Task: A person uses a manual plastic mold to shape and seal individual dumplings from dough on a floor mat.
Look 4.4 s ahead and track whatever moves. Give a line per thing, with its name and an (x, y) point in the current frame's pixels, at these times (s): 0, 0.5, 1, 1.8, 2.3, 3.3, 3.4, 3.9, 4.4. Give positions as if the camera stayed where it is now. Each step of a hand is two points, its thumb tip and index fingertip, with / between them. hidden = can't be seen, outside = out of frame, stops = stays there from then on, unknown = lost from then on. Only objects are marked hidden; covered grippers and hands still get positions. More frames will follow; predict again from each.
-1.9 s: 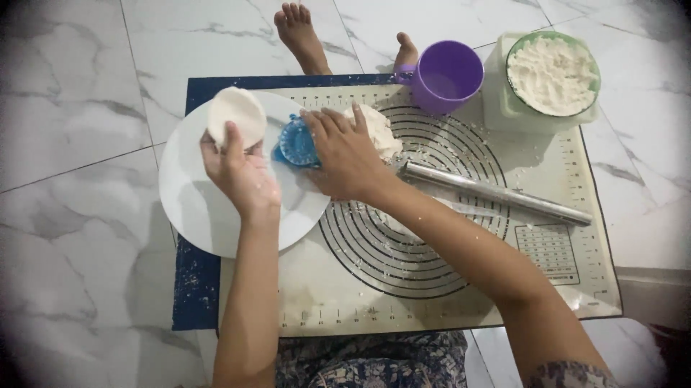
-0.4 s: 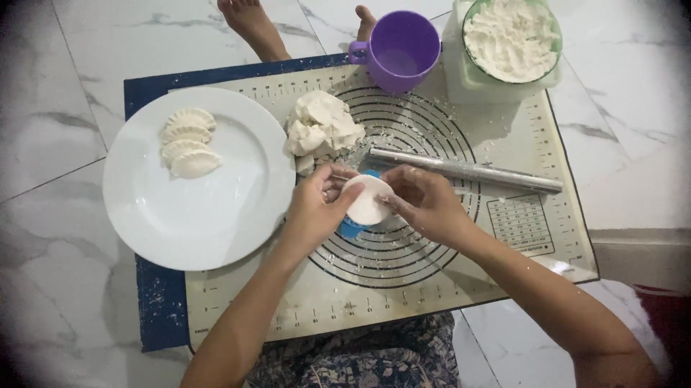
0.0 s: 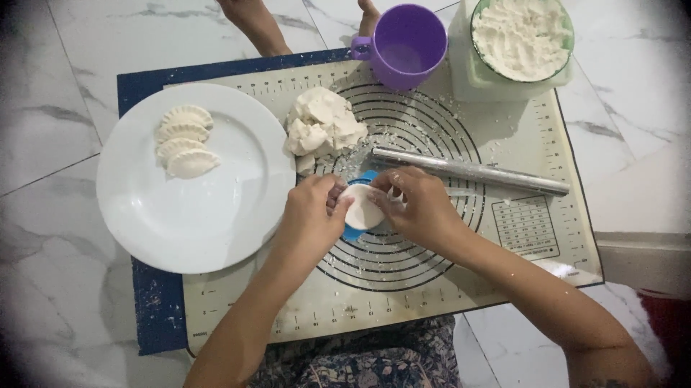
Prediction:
blue plastic dumpling mold: (358, 210) (363, 200) (376, 201) (348, 155) (353, 172) (339, 142) (339, 143) (340, 147) (350, 156)
white dough wrapper: (363, 207) (362, 203) (371, 203) (350, 163) (357, 179) (340, 144) (340, 145) (345, 151) (359, 164)
left hand: (348, 199)/(341, 186) (357, 236)/(351, 175) (345, 223)/(382, 167) (330, 162)/(330, 150) (345, 166)/(342, 167) (341, 167)/(326, 146) (342, 168)/(327, 149) (329, 160)/(333, 154) (344, 169)/(343, 163)
right hand: (377, 196)/(375, 186) (371, 195)/(374, 168) (376, 199)/(385, 169) (354, 152)/(355, 132) (362, 160)/(356, 145) (352, 175)/(356, 133) (349, 171)/(356, 134) (368, 143)/(357, 139) (369, 148)/(364, 144)

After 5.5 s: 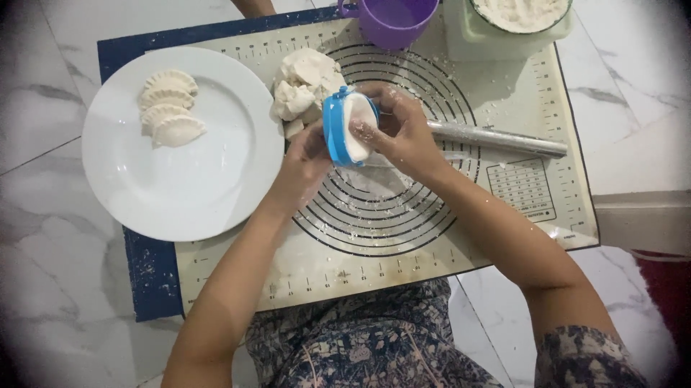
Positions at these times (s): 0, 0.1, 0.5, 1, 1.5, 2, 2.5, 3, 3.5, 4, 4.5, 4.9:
blue plastic dumpling mold: (348, 127) (347, 127) (342, 121) (351, 122) (352, 126) (365, 142) (378, 141) (388, 134) (377, 122) (377, 122) (381, 134) (342, 130)
white dough wrapper: (360, 126) (359, 126) (353, 118) (357, 117) (356, 122) (368, 139) (384, 137) (395, 133) (385, 121) (385, 121) (388, 134) (342, 112)
left hand: (336, 161)/(349, 133) (344, 155)/(349, 136) (337, 143)/(342, 124) (360, 146)/(334, 112) (360, 145)/(336, 121) (373, 159)/(354, 141) (379, 158)/(366, 144) (383, 155)/(364, 142) (365, 144)/(372, 145) (369, 148)/(371, 145) (378, 156)/(369, 140) (336, 138)/(340, 125)
right hand: (355, 123)/(354, 96) (354, 126)/(354, 96) (371, 105)/(346, 80) (386, 115)/(353, 65) (386, 92)/(351, 81) (399, 97)/(365, 113) (408, 89)/(364, 121) (418, 81)/(386, 113) (405, 76)/(380, 107) (408, 74)/(382, 109) (409, 87)/(385, 115) (381, 91)/(356, 71)

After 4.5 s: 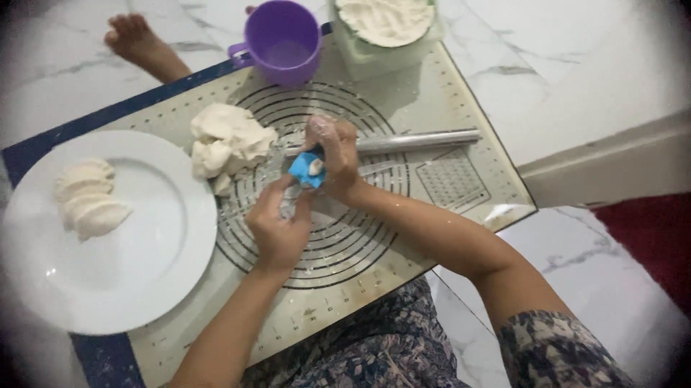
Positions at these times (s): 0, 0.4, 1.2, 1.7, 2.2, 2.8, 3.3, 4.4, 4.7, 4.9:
blue plastic dumpling mold: (309, 169) (268, 176) (229, 171) (235, 175) (235, 176) (244, 180) (250, 179) (251, 153) stops
white dough wrapper: (315, 167) (263, 159) hidden hidden hidden hidden (252, 184) (258, 175) stops
left hand: (313, 189)/(299, 177) (264, 186)/(267, 171) (211, 172)/(225, 158) (214, 173)/(224, 153) (206, 177)/(230, 159) (254, 189)/(231, 158) (249, 213)/(241, 170) (232, 187)/(232, 176) stops
right hand: (319, 121)/(308, 151) (289, 134)/(262, 121) (261, 188)/(253, 163) (264, 216)/(242, 161) (268, 174)/(263, 162) (265, 187)/(265, 178) (280, 161)/(277, 169) (260, 191)/(255, 160) (260, 193)/(258, 164) (261, 193)/(257, 167)

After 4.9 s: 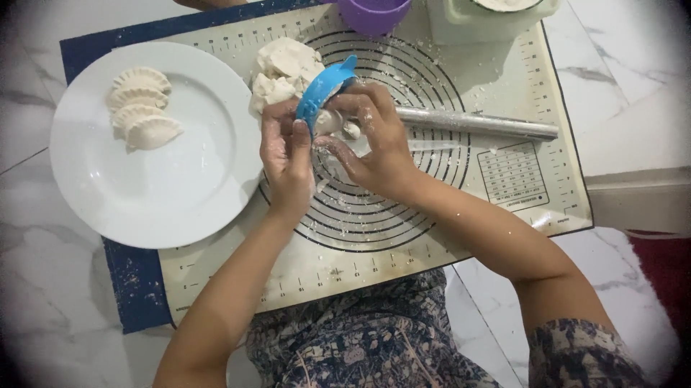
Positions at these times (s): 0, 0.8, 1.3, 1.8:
blue plastic dumpling mold: (323, 94) (290, 98) (318, 131) (305, 132)
white dough wrapper: (328, 120) (378, 140) (374, 132) (363, 130)
left hand: (299, 120)/(302, 108) (263, 103)/(256, 90) (308, 115)/(301, 100) (366, 152)/(331, 100)
right hand: (322, 137)/(329, 107) (383, 141)/(380, 117) (383, 144)/(375, 127) (374, 124)/(366, 114)

